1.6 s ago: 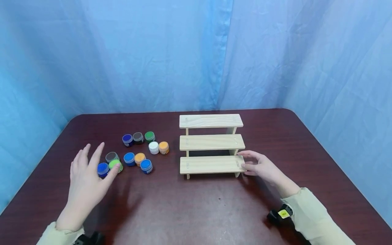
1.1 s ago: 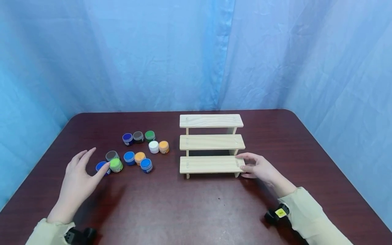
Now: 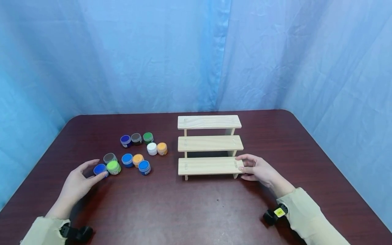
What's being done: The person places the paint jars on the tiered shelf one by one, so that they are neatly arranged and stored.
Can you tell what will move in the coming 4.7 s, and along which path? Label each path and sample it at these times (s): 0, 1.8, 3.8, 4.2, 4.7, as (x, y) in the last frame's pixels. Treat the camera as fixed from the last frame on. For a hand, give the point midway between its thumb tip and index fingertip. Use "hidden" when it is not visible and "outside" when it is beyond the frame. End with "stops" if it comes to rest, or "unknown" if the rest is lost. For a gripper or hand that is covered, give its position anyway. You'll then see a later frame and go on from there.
royal blue paint jar: (100, 171) (97, 171) (109, 149) (125, 138) hidden
left hand: (108, 165) (103, 167) (113, 146) (130, 134) unknown

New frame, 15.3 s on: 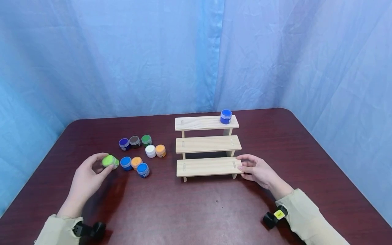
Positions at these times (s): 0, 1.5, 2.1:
lime green paint jar: (110, 162) (133, 130) hidden
left hand: (116, 159) (138, 127) unknown

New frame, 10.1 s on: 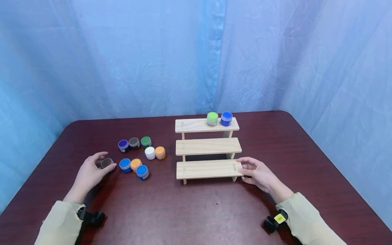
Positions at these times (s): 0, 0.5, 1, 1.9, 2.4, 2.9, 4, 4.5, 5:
dark brown paint jar: (107, 164) (107, 164) (107, 164) (106, 164) (107, 159) (107, 153) (130, 135) (148, 124) hidden
left hand: (116, 159) (116, 160) (116, 162) (116, 162) (116, 156) (115, 150) (139, 133) (156, 122) unknown

